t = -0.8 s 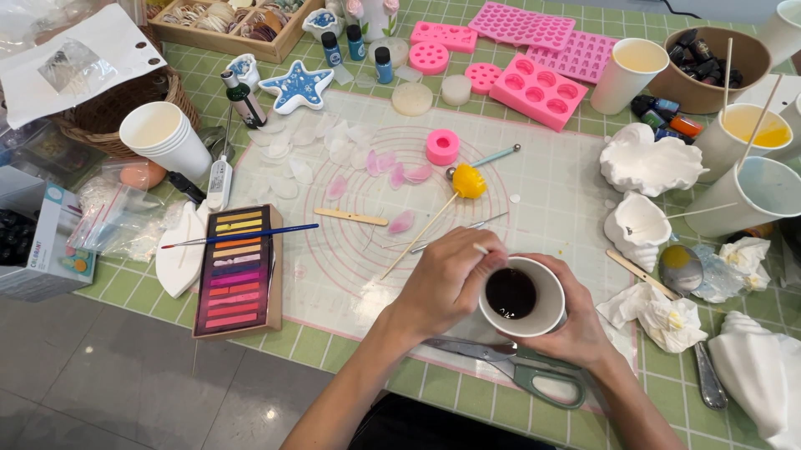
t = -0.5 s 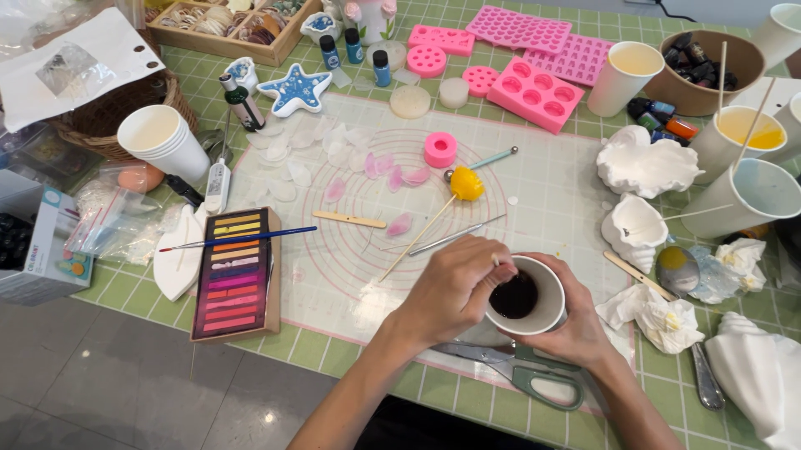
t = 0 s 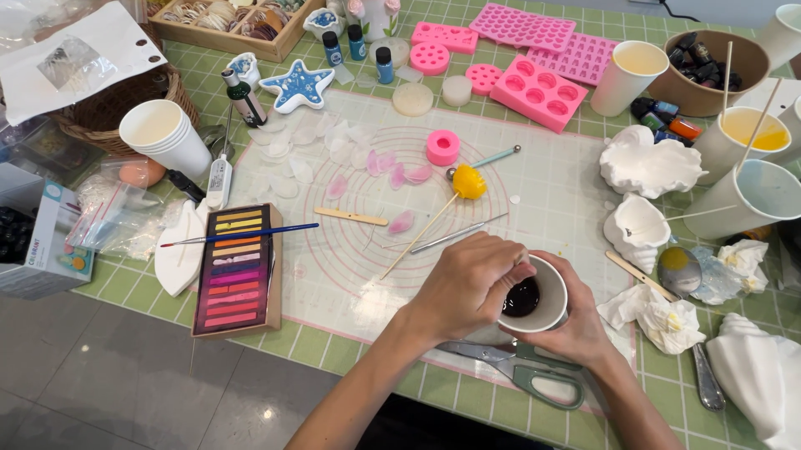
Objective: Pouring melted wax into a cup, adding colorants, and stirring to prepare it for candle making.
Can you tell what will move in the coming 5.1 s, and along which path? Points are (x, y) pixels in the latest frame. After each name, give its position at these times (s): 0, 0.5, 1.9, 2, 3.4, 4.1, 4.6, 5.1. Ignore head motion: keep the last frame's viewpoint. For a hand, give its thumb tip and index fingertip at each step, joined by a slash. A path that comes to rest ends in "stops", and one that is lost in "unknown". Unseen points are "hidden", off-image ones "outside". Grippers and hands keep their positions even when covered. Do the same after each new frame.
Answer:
white paper cup of dark wax: (531, 296) (528, 291) (523, 280) (522, 282) hidden hidden hidden (541, 247)
thin wooden stirring stick: (518, 261) (505, 260) (495, 237) (500, 244) hidden hidden hidden (426, 120)
left hand: (530, 275)/(525, 273) (522, 246)/(517, 251) (504, 228)/(506, 231) (501, 234)/(506, 235) (109, 126)/(110, 95) (94, 95)/(74, 41) (96, 95)/(74, 37) (104, 83)/(94, 32)
right hand: (509, 330)/(530, 255) (507, 328)/(528, 253) (502, 318)/(526, 245) (501, 319)/(525, 246) (425, 161)/(423, 149) (290, 102)/(291, 104) (236, 74)/(242, 89) (227, 92)/(234, 103)

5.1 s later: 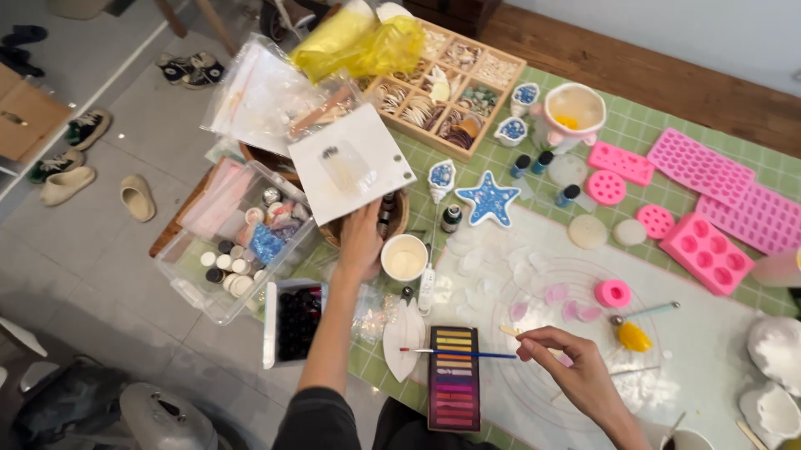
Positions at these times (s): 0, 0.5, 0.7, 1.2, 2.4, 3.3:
small dark dye bottle with pink label: (386, 217) (388, 217) (389, 215) (523, 326) outside outside
left hand: (374, 228)/(377, 191) (389, 226)/(376, 214) (392, 221)/(388, 222) (496, 334)/(505, 312) outside outside
right hand: (529, 350)/(521, 342) (532, 348)/(523, 343) (532, 347)/(523, 341) (548, 342)/(546, 311) outside outside

